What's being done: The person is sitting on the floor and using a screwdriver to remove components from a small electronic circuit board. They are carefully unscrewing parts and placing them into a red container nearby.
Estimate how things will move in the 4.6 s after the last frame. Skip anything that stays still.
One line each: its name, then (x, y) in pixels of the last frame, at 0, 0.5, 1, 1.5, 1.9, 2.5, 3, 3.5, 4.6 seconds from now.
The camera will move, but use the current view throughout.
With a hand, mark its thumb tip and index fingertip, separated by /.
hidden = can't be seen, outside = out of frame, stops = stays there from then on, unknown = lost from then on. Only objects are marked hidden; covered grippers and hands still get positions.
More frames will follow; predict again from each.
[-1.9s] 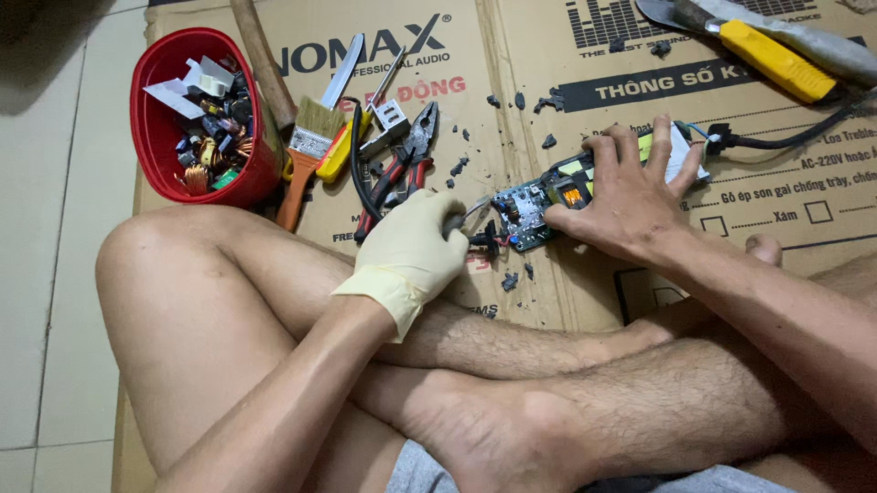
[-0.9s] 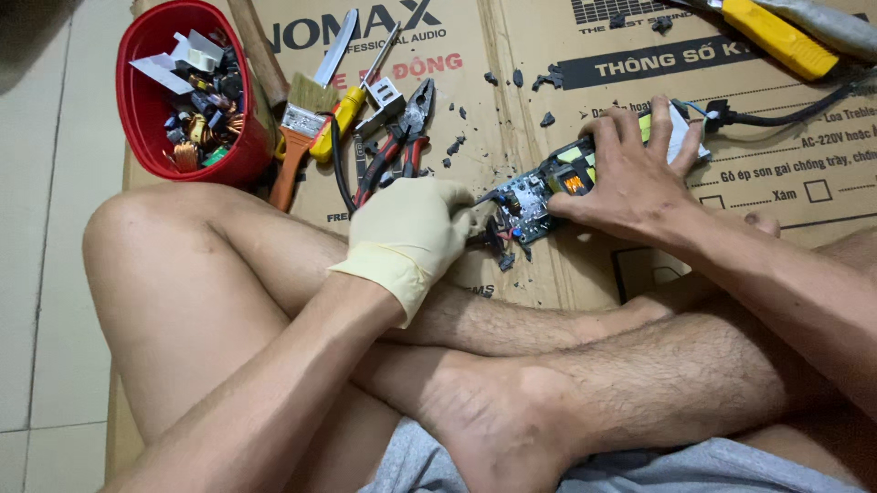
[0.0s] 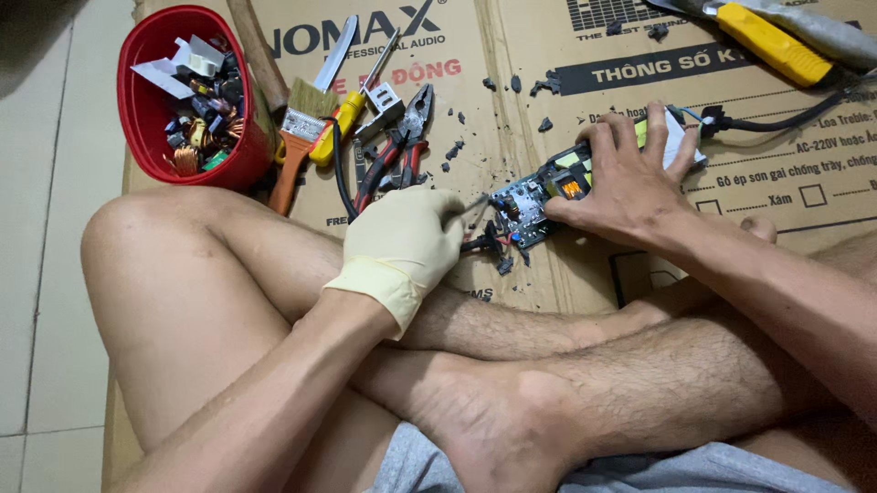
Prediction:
small clear-handled screwdriver: (462, 215) (464, 216) (466, 219) (466, 226) (463, 229) (465, 230) (465, 229) (440, 217) (454, 162)
left hand: (458, 221)/(462, 221) (462, 225)/(465, 220) (459, 229)/(468, 226) (461, 231)/(470, 222) (458, 232)/(466, 228) (459, 236)/(468, 228) (461, 234)/(469, 232) (440, 226)/(446, 220) (483, 196)/(479, 179)
right hand: (555, 208)/(583, 139) (553, 209)/(581, 139) (552, 206)/(581, 146) (553, 209)/(585, 152) (557, 209)/(584, 154) (556, 208)/(584, 159) (575, 244)/(564, 149) (579, 251)/(570, 159) (581, 234)/(575, 145)

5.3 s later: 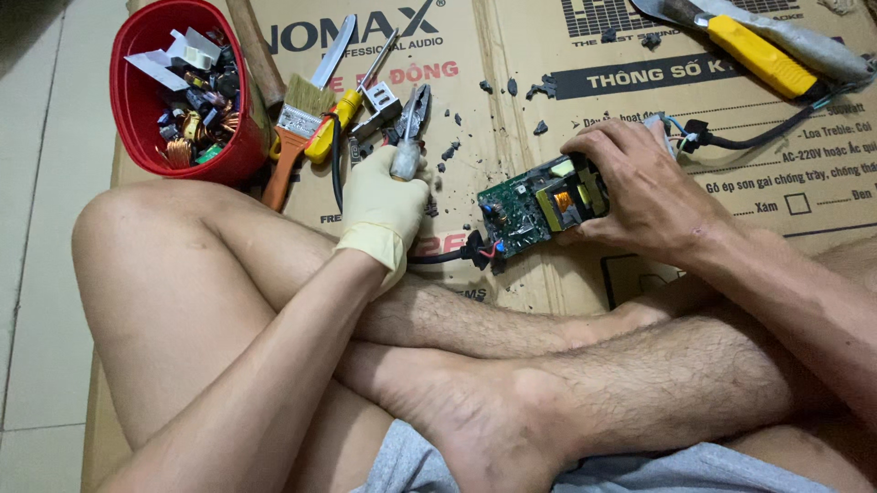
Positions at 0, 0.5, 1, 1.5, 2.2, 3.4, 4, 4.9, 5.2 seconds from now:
circuit board with black cables: (573, 192) (572, 180) (569, 185) (569, 186) (569, 186) (571, 184) (573, 185) (561, 160) (560, 157)
small clear-handled screwdriver: (407, 152) (454, 189) (484, 202) hidden hidden hidden hidden hidden hidden
left hand: (417, 182)/(426, 165) (445, 196)/(459, 212) (483, 204)/(483, 214) (518, 215)/(516, 217) (511, 256)/(525, 249) (532, 267)/(534, 262) (525, 266)/(526, 254) (501, 207)/(496, 209) (498, 182)/(498, 189)
right hand: (570, 239)/(567, 155) (623, 167)/(572, 138) (561, 248)/(545, 143) (558, 241)/(546, 150) (578, 231)/(545, 143) (600, 214)/(548, 141) (592, 216)/(556, 146) (548, 175)/(553, 129) (550, 168)/(553, 125)

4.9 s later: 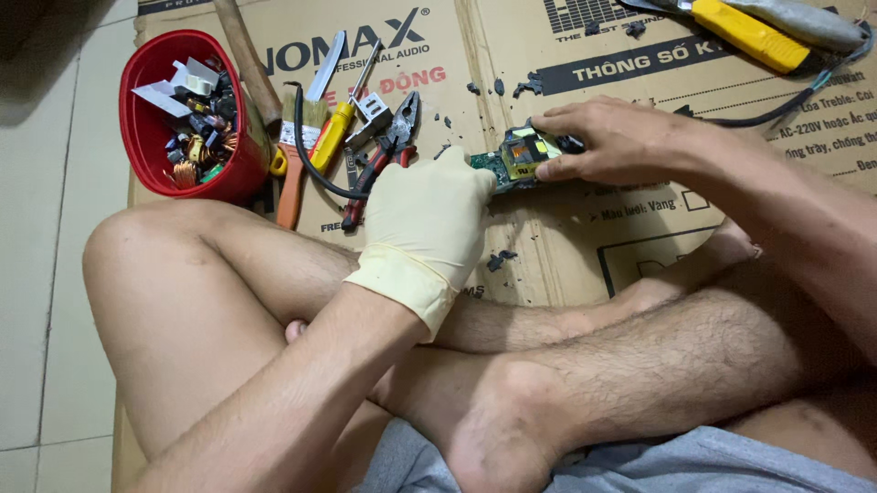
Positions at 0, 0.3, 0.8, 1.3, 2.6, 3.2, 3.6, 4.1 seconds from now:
small clear-handled screwdriver: hidden hidden (489, 216) (486, 212) hidden (476, 215) (464, 211) (464, 209)
left hand: (483, 201)/(479, 204) (476, 177)/(479, 184) (492, 227)/(473, 234) (490, 219)/(492, 208) (466, 189)/(440, 183) (466, 223)/(479, 218) (465, 213)/(472, 208) (468, 213)/(474, 205)
right hand: (529, 168)/(534, 123) (530, 160)/(533, 119) (531, 192)/(531, 127) (533, 192)/(531, 127) (534, 190)/(536, 129) (529, 188)/(539, 125) stops

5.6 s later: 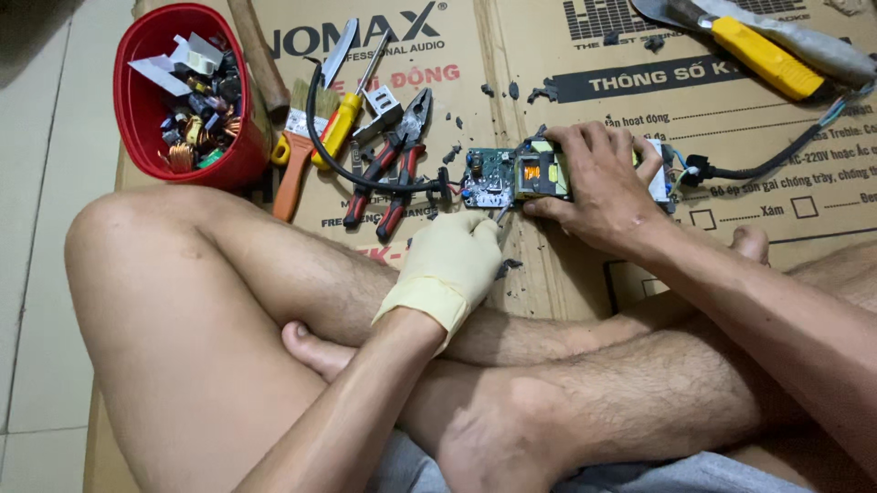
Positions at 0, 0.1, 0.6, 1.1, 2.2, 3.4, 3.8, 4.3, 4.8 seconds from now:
left hand: (490, 225)/(500, 233) (489, 223)/(501, 232) (488, 227)/(500, 242) (489, 231)/(496, 244) (489, 220)/(496, 233) (512, 209)/(510, 224) (503, 210)/(496, 222) (507, 209)/(506, 238) (487, 226)/(477, 245)

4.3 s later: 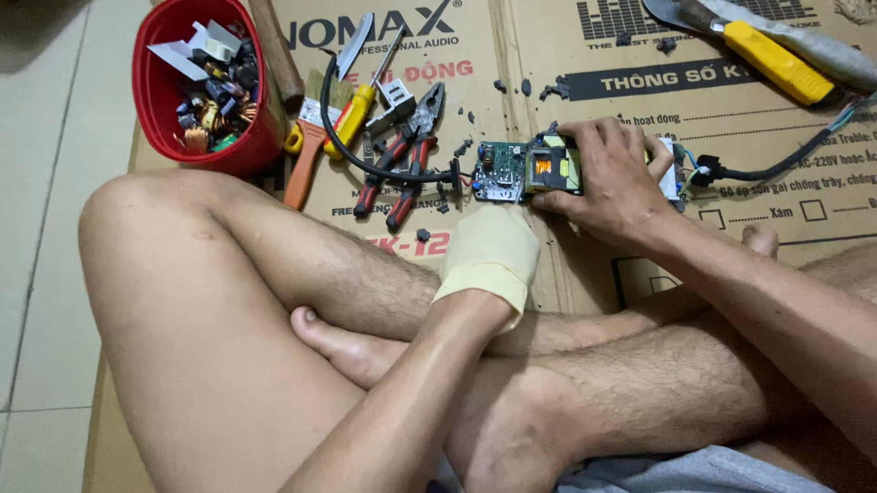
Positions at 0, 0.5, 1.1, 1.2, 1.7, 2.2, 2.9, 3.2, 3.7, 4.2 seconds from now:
small clear-handled screwdriver: hidden (511, 218) (503, 180) (505, 180) (492, 172) (516, 168) (506, 154) (501, 147) (451, 181) (459, 179)
left hand: (517, 202)/(515, 231) (498, 217)/(486, 237) (505, 187)/(493, 197) (509, 176)/(495, 184) (487, 190)/(487, 182) (509, 175)/(518, 178) (511, 149)/(506, 154) (505, 157)/(506, 163) (435, 169)/(443, 175) (460, 185)/(458, 177)

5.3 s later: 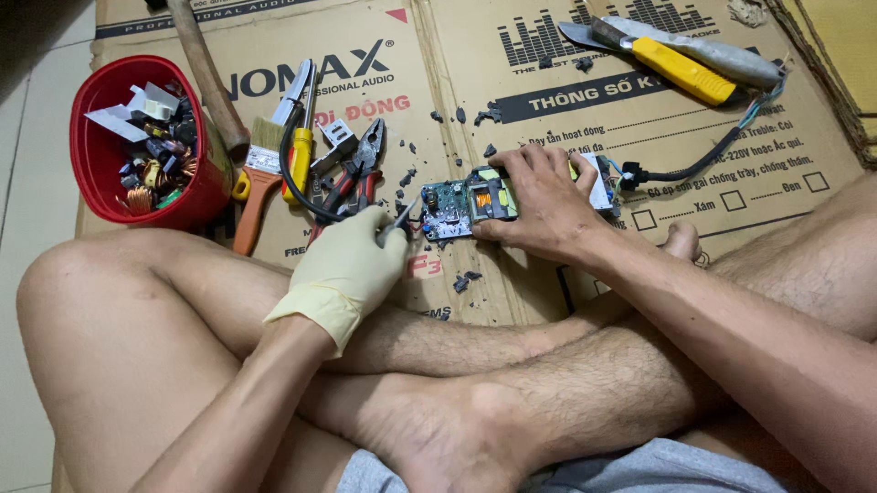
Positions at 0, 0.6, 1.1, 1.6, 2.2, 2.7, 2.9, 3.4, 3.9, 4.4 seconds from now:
small clear-handled screwdriver: (392, 229) (397, 232) (395, 235) (390, 217) (396, 224) (399, 226) (397, 226) (403, 226) (408, 227) (384, 210)
left hand: (397, 229)/(398, 229) (408, 235)/(402, 231) (409, 234)/(402, 234) (395, 226)/(390, 212) (402, 223)/(406, 213) (392, 227)/(396, 228) (394, 225)/(399, 224) (415, 208)/(405, 208) (412, 239)/(409, 229) (393, 210)/(393, 204)
right hand: (479, 231)/(495, 162) (478, 231)/(495, 162) (478, 233)/(496, 163) (466, 238)/(487, 167) (464, 235)/(476, 166) (472, 244)/(479, 178) (469, 244)/(481, 178) (464, 254)/(478, 180) (457, 249)/(478, 173) (462, 246)/(480, 172)

